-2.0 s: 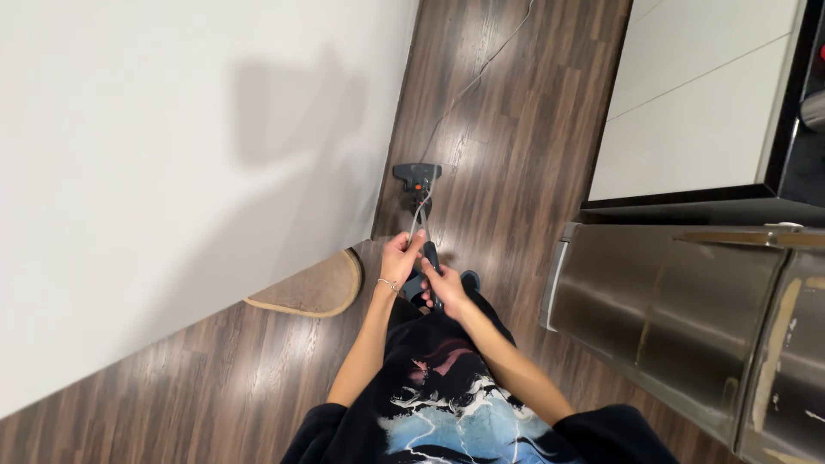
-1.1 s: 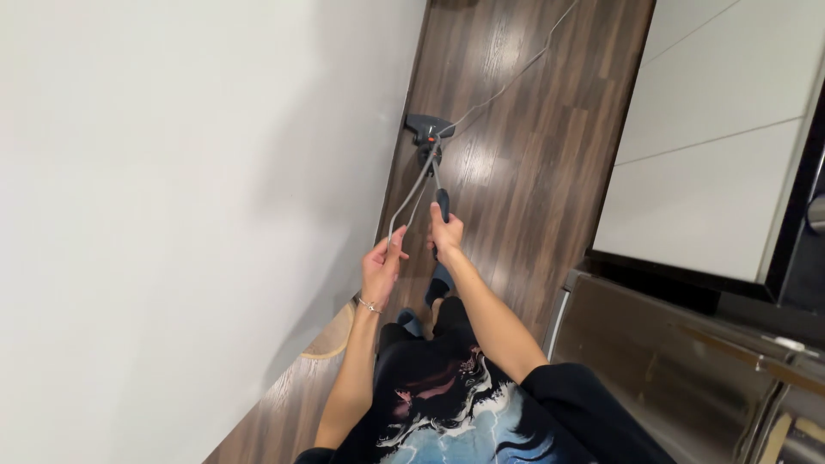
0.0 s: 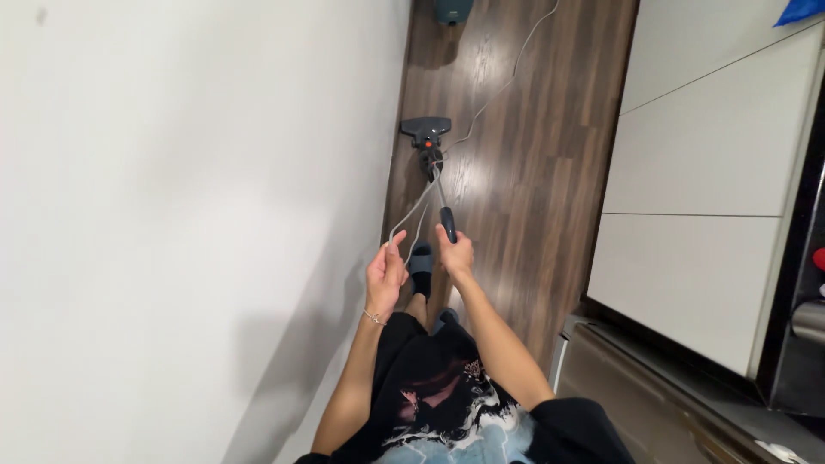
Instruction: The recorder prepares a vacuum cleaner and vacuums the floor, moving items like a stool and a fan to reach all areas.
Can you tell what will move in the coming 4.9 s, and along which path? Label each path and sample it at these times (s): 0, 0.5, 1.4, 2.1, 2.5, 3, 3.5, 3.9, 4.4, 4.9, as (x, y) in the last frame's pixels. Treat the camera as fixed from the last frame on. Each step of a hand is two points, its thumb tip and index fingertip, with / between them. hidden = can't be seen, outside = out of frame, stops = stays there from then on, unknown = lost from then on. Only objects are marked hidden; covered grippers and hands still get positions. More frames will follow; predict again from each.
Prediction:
black stick vacuum cleaner: (432, 161) (440, 163) (499, 287) (507, 332) (486, 402) (517, 398) (545, 431) (589, 407) (622, 385) (624, 388)
grey power cord: (400, 223) (406, 175) (459, 281) (452, 389) (443, 415) (439, 429) (471, 434) (507, 430) (540, 426) (542, 405)
left hand: (396, 244)/(408, 231) (401, 194)/(415, 184) (450, 304)/(462, 287) (440, 424)/(451, 397) (424, 445)/(441, 426) (424, 463)/(439, 440) outside/(463, 446) outside/(498, 450) (524, 459)/(531, 440) (525, 438)/(533, 429)
right hand: (440, 224)/(444, 239) (431, 229)/(433, 244) (504, 354)/(502, 363) (507, 391)/(505, 405) (477, 448)/(471, 457) (504, 454)/(495, 461) outside outside (602, 445)/(594, 453) (602, 453)/(594, 461)

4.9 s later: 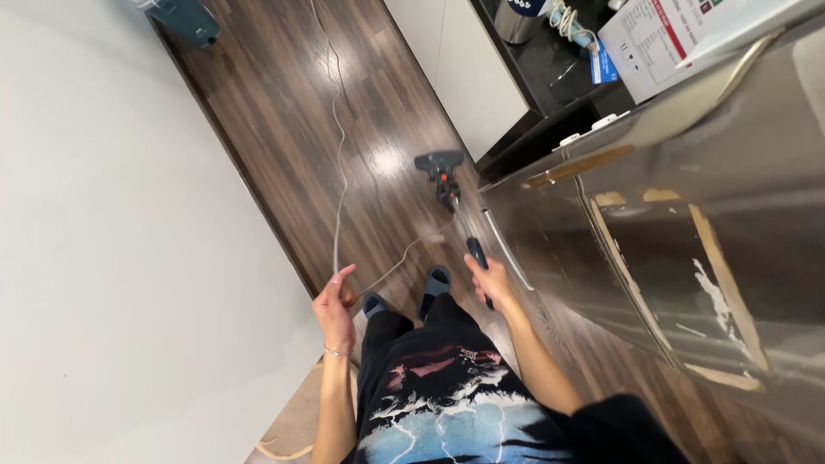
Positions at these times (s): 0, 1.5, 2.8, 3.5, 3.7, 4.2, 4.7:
black stick vacuum cleaner: (447, 192) (367, 66) outside outside outside outside outside
grey power cord: (336, 242) (192, 89) outside outside outside outside outside
left hand: (335, 277)/(352, 269) (195, 108)/(245, 133) outside outside outside outside outside
right hand: (466, 257)/(473, 270) (417, 107)/(428, 114) (391, 33)/(401, 36) (387, 0)/(401, 9) outside outside outside

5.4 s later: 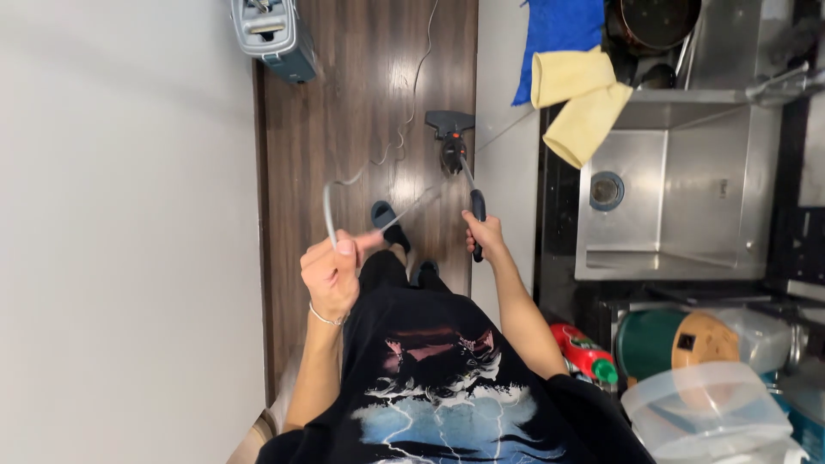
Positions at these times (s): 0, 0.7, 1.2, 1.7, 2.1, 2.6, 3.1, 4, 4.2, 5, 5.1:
black stick vacuum cleaner: (454, 153) (444, 89) (434, 59) outside outside outside outside (371, 29) (364, 76) (302, 66) (289, 80)
grey power cord: (327, 206) (217, 32) outside outside outside outside outside outside (202, 7) (211, 74) (202, 67)
left hand: (344, 236)/(368, 237) (236, 49)/(295, 66) outside outside outside outside outside outside/(241, 23) (199, 15)/(212, 23) (200, 110)/(222, 91) (190, 107)/(215, 88)
right hand: (463, 210)/(472, 223) (462, 145)/(469, 156) (450, 133)/(461, 140) (428, 50)/(433, 61) (429, 30)/(432, 43) (401, 43)/(407, 51) (396, 32)/(402, 40) (387, 109)/(398, 113) (392, 141)/(402, 144) (336, 136)/(347, 139) (330, 151)/(339, 153)

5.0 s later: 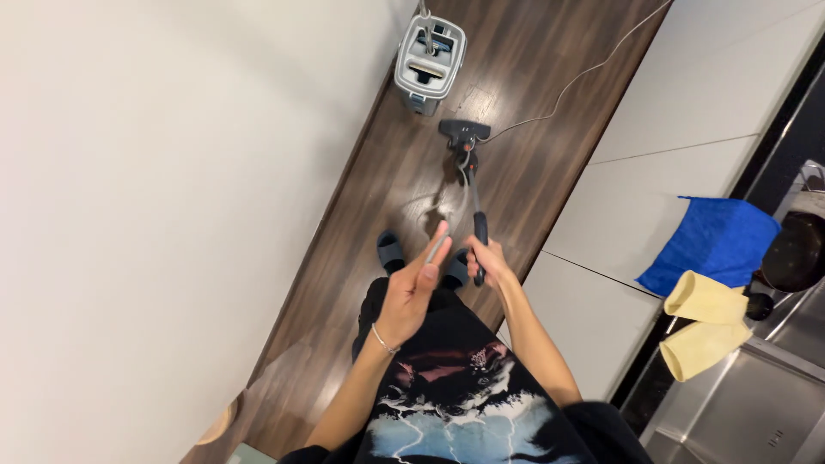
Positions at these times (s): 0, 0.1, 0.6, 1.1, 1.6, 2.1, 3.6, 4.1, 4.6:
black stick vacuum cleaner: (467, 162) (450, 172) (397, 165) (370, 200) (372, 212) (416, 233) (457, 139) (515, 87) (522, 28)
grey power cord: (451, 228) (445, 218) (408, 207) (382, 214) (412, 262) (475, 261) (423, 213) (467, 175) (479, 110)
left hand: (434, 266)/(445, 237) (425, 258)/(441, 231) (389, 249)/(410, 229) (382, 255)/(402, 238) (413, 305)/(423, 278) (462, 303)/(472, 275) (414, 186)/(415, 208) (452, 150)/(447, 153) (435, 114)/(419, 126)
right hand: (465, 237)/(474, 244) (457, 253)/(464, 258) (424, 241)/(423, 247) (420, 272)/(423, 283) (424, 272)/(428, 273) (457, 269)/(463, 283) (467, 194)/(455, 211) (520, 150)/(509, 171) (509, 122)/(510, 139)

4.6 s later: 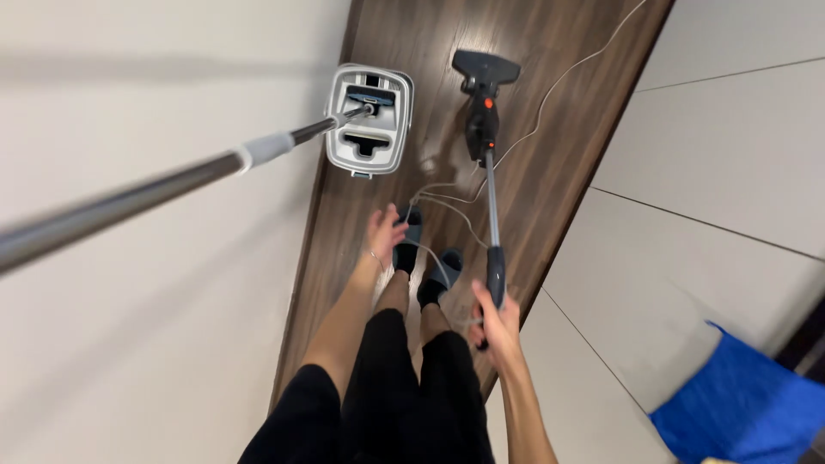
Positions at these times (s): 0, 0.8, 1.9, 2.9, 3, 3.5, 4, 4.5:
black stick vacuum cleaner: (483, 130) (446, 90) outside outside (588, 9) outside (730, 1) outside
grey power cord: (436, 259) (452, 237) (479, 115) (515, 127) (526, 134) (580, 102) (627, 109) (669, 85)
left hand: (391, 205)/(378, 207) (379, 181)/(376, 184) (487, 155)/(492, 145) (504, 112)/(501, 118) (514, 120)/(508, 129) (572, 109)/(563, 117) (623, 94)/(614, 105) (678, 70)/(661, 84)
right hand: (476, 283)/(481, 299) (512, 276)/(519, 286) (518, 141)/(517, 160) (550, 121)/(543, 149) (565, 129)/(553, 154) (627, 60)/(615, 89) (676, 103)/(655, 128) (707, 75)/(689, 102)

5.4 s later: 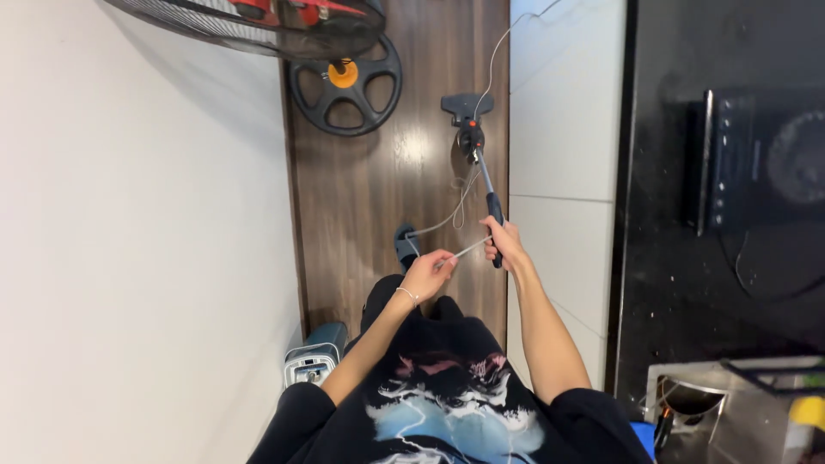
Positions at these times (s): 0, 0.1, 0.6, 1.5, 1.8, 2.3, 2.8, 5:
black stick vacuum cleaner: (472, 139) (462, 136) (454, 91) (493, 26) outside outside outside outside
grey power cord: (467, 250) (464, 236) (466, 186) (491, 135) (472, 80) (480, 62) (517, 25) outside
left hand: (456, 264)/(454, 265) (450, 246)/(451, 248) (453, 197)/(454, 196) (481, 134)/(481, 137) (456, 82)/(456, 86) (465, 62)/(466, 70) (498, 36)/(498, 39) outside
right hand: (483, 224)/(493, 235) (482, 212)/(493, 222) (484, 152)/(490, 166) (515, 110)/(521, 127) (495, 58)/(499, 75) (509, 45)/(513, 60) outside/(543, 6) outside

